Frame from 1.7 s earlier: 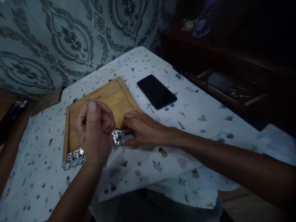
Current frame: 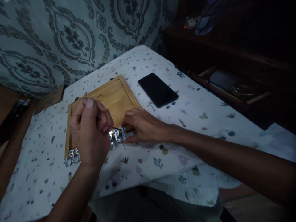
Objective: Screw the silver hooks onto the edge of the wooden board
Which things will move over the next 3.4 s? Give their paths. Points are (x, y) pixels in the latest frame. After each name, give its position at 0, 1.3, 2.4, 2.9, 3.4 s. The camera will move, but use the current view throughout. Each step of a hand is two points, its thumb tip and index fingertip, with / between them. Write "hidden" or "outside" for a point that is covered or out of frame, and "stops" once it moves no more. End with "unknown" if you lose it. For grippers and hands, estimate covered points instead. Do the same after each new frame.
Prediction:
yellow and black screwdriver: (101, 123) (111, 118) (100, 122) (105, 118) (109, 116)
left hand: (96, 95)/(104, 114) (121, 92)/(123, 116) (93, 97)/(97, 105) (102, 85)/(113, 105) (104, 83)/(115, 98)

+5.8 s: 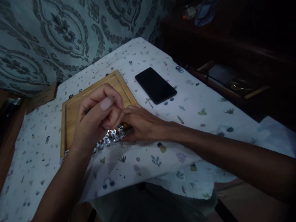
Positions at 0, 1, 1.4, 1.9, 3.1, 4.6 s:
yellow and black screwdriver: (103, 118) (98, 120) (95, 122) (97, 122) (97, 111) (99, 124)
left hand: (117, 92)/(126, 113) (88, 87)/(99, 105) (72, 81)/(93, 106) (80, 81)/(98, 109) (114, 86)/(108, 116) (86, 90)/(98, 114)

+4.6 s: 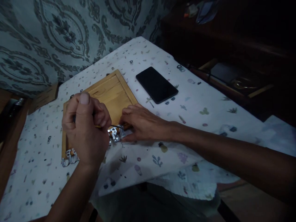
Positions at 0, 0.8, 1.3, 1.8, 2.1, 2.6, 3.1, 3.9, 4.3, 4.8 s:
yellow and black screwdriver: (99, 123) (101, 122) (99, 120) (101, 118) (100, 122) (102, 115) (100, 119) (91, 124) (94, 123) (100, 117)
left hand: (86, 90)/(98, 114) (87, 86)/(103, 113) (86, 80)/(102, 108) (103, 80)/(108, 111) (105, 82)/(107, 118) (128, 84)/(118, 118) (116, 91)/(112, 118) (80, 84)/(93, 110) (87, 85)/(95, 109) (106, 78)/(111, 108)

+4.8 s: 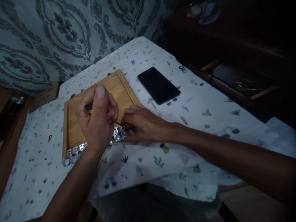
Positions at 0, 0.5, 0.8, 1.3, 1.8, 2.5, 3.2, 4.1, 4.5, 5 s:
yellow and black screwdriver: (105, 118) (104, 113) (82, 118) (98, 125) (101, 124) (106, 121) (89, 117) (97, 121) (100, 123) (103, 124)
left hand: (112, 79)/(115, 108) (119, 84)/(111, 112) (71, 70)/(81, 109) (85, 89)/(93, 113) (92, 94)/(100, 114) (110, 86)/(112, 116) (54, 75)/(80, 103) (78, 96)/(93, 113) (87, 98)/(99, 117) (94, 101)/(103, 121)

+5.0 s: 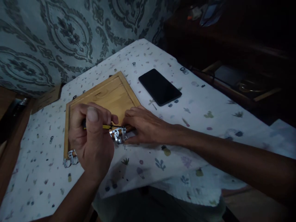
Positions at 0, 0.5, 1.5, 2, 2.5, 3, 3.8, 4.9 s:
yellow and black screwdriver: (104, 126) (103, 127) (101, 120) (104, 117) (100, 121) (96, 125) (101, 130) (98, 124)
left hand: (95, 103)/(104, 123) (98, 98)/(104, 124) (97, 89)/(95, 118) (115, 81)/(97, 116) unknown

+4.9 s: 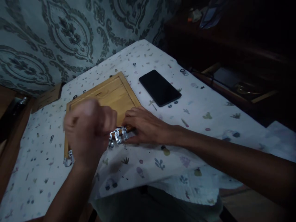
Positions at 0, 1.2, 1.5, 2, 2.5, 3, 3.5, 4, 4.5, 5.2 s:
left hand: (110, 90)/(87, 129) (84, 95)/(94, 127) (92, 95)/(92, 128) (92, 91)/(96, 128) (90, 96)/(98, 128) (101, 84)/(102, 129) (115, 91)/(95, 119) (120, 99)/(96, 121) (93, 86)/(86, 123) (78, 89)/(92, 118)

